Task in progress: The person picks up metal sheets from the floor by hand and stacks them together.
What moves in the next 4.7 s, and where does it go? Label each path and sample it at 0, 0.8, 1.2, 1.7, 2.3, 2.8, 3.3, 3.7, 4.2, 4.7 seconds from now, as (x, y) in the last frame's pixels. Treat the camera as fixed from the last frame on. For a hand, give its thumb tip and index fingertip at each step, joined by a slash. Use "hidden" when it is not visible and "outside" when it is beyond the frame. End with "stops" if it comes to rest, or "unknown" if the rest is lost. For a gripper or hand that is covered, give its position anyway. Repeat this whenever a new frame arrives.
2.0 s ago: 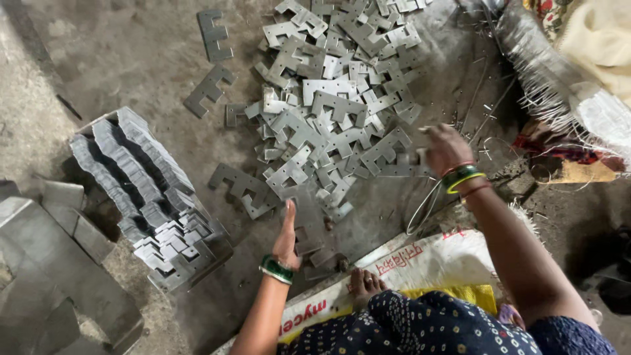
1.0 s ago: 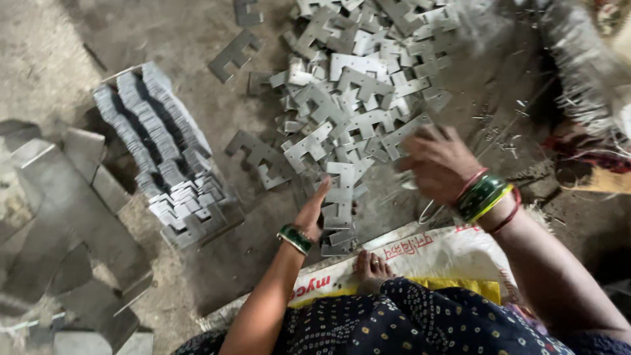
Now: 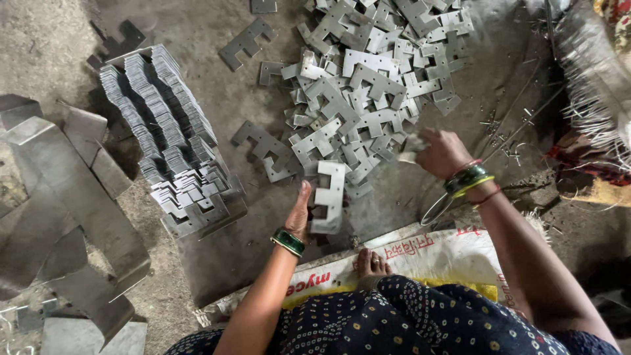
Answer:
bundle of E-shaped metal sheets: (328, 202) (320, 203) (295, 209) (290, 206) (303, 203) (297, 206) (305, 211) (302, 208) (287, 217) (287, 218)
left hand: (308, 183)/(330, 186) (303, 191)/(309, 189) (277, 196)/(287, 192) (257, 192)/(263, 185) (280, 189)/(291, 187) (280, 195)/(296, 190) (298, 204)/(306, 199) (276, 194)/(290, 189) (257, 201)/(281, 195) (259, 209)/(280, 204)
right hand: (413, 156)/(416, 141) (378, 161)/(371, 143) (334, 106)/(341, 85) (378, 104)/(376, 74) (375, 127)/(366, 108) (392, 115)/(378, 101) (386, 132)/(378, 124) (349, 151)/(328, 139) (322, 158)/(316, 134) (380, 75)/(370, 44)

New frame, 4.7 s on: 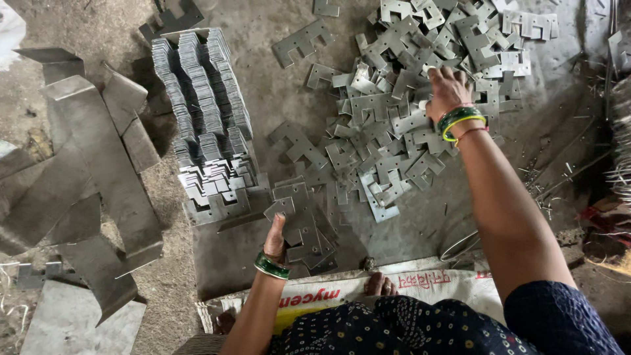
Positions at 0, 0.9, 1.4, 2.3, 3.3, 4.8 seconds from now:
bundle of E-shaped metal sheets: (304, 227) (318, 235) (318, 233) (325, 236) (323, 230) (311, 235)
left hand: (278, 213)/(298, 211) (296, 216)/(312, 217) (297, 218)/(312, 218) (315, 220)/(324, 220) (308, 217)/(324, 216) (303, 222)/(311, 218)
right hand: (429, 103)/(427, 70) (456, 159)/(448, 125) (437, 183)/(424, 167) (431, 203)/(418, 186) (433, 170)/(422, 141) (364, 259)/(356, 250)

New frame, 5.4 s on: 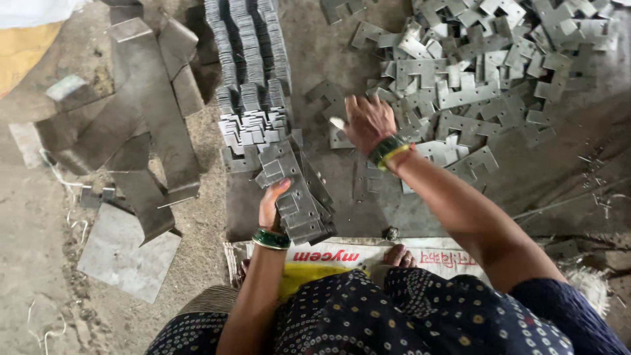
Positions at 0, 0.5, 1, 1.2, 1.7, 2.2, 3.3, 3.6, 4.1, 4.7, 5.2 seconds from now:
bundle of E-shaped metal sheets: (296, 192) (279, 204) (290, 195) (294, 197) (304, 200) (335, 201) (366, 195) (369, 192) (370, 199) (370, 199) (366, 196)
long row of stacked E-shaped sheets: (251, 74) (251, 74) (251, 74) (251, 74) (251, 74) (251, 74) (251, 74) (251, 74) (251, 74) (251, 74) (244, 44)
E-shaped metal sheet: (378, 177) (378, 177) (343, 183) (348, 181) hidden hidden hidden hidden hidden hidden hidden
left hand: (284, 183)/(288, 178) (261, 195)/(266, 188) (277, 183)/(282, 178) (281, 185)/(287, 181) (292, 183)/(298, 178) (335, 190)/(342, 183) (349, 166)/(347, 168) (335, 164)/(346, 168) (337, 173)/(342, 166) (260, 163)/(244, 102) (257, 129)/(224, 75)
right hand: (339, 122)/(352, 102) (342, 153)/(347, 128) (363, 186)/(362, 173) (364, 189)/(365, 175) (422, 143)/(426, 120) (384, 189)/(376, 181) (387, 209)/(400, 179) (383, 211)/(404, 173) (376, 219)/(403, 175) (386, 221)/(384, 183) (381, 214)/(383, 178)

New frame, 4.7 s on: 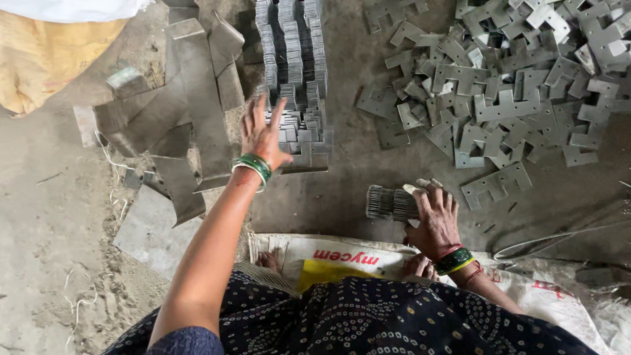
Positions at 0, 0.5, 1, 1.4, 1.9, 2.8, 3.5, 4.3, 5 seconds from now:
bundle of E-shaped metal sheets: (394, 203) (391, 199) (375, 162) (299, 136) (299, 123) hidden hidden hidden hidden
long row of stacked E-shaped sheets: (292, 69) (290, 48) (286, 47) (288, 48) (290, 52) (296, 68) (298, 65) (298, 68) (284, 68)
left hand: (292, 159)/(284, 100) (292, 126)/(268, 74) (288, 118)/(253, 75) (263, 103)/(244, 89) (256, 94)/(256, 82) (234, 20)/(246, 18) outside (256, 40)/(260, 33) (268, 62)/(263, 56)
right hand: (408, 226)/(410, 188) (404, 219)/(409, 184) (374, 188)/(390, 155) (313, 154)/(305, 121) (296, 136)/(323, 78) (316, 48)/(344, 16) (299, 2)/outside (307, 59)/(327, 28) (287, 131)/(285, 95)

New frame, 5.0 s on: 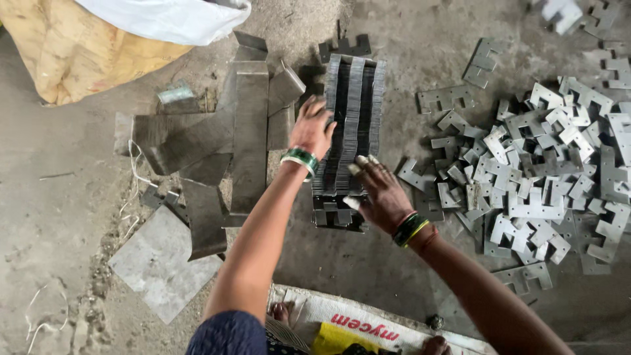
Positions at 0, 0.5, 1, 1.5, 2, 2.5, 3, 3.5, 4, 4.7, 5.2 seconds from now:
long row of stacked E-shaped sheets: (348, 133) (347, 131) (349, 130) (349, 130) (350, 129) (351, 138) (348, 139) (350, 135) (351, 132) (351, 118) (351, 118)
left hand: (334, 124)/(330, 117) (335, 108)/(333, 112) (334, 110)/(335, 108) (329, 119)/(330, 116) (313, 69)/(297, 66) (321, 226)/(304, 160) (316, 216)/(291, 188) (321, 212)/(296, 174) (344, 246)/(338, 227) (347, 234)/(337, 221) (318, 160)/(311, 146)
right hand: (345, 196)/(352, 162) (345, 194)/(346, 161) (346, 194)/(347, 162) (346, 194)/(348, 161) (347, 194)/(347, 161) (357, 224)/(358, 182) (377, 238)/(363, 205) (373, 210)/(378, 188) (338, 209)/(336, 176) (338, 182)/(342, 152) (335, 184)/(379, 151)

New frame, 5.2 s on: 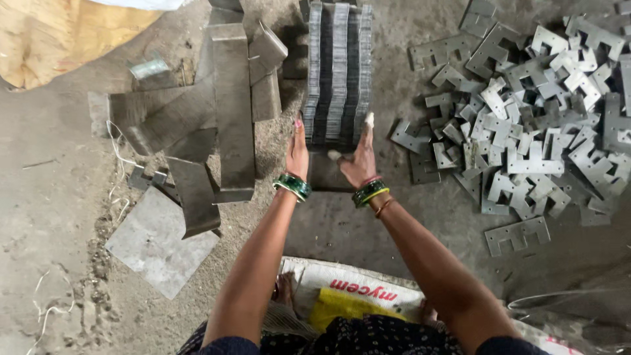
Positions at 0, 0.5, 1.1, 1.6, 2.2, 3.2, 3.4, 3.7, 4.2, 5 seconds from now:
thin bunch of E-shaped metal sheets: hidden hidden (335, 150) (333, 168) (333, 161) (333, 152) (333, 152) (328, 162) (336, 186) (330, 159)
left hand: (307, 126)/(298, 112) (309, 130)/(299, 107) (315, 147)/(287, 142) (316, 169)/(299, 162) (314, 161)/(303, 147) (306, 156)/(295, 139) (306, 158)/(297, 144) (307, 167)/(299, 157) (307, 178)/(311, 164) (286, 138)/(285, 129)
right hand: (325, 150)/(369, 112) (400, 148)/(410, 108) (355, 156)/(370, 152) (355, 173)/(376, 152) (353, 171)/(364, 161) (354, 158)/(378, 132) (352, 164)/(367, 132) (353, 171)/(358, 147) (366, 185)/(356, 172) (363, 168)/(355, 146)

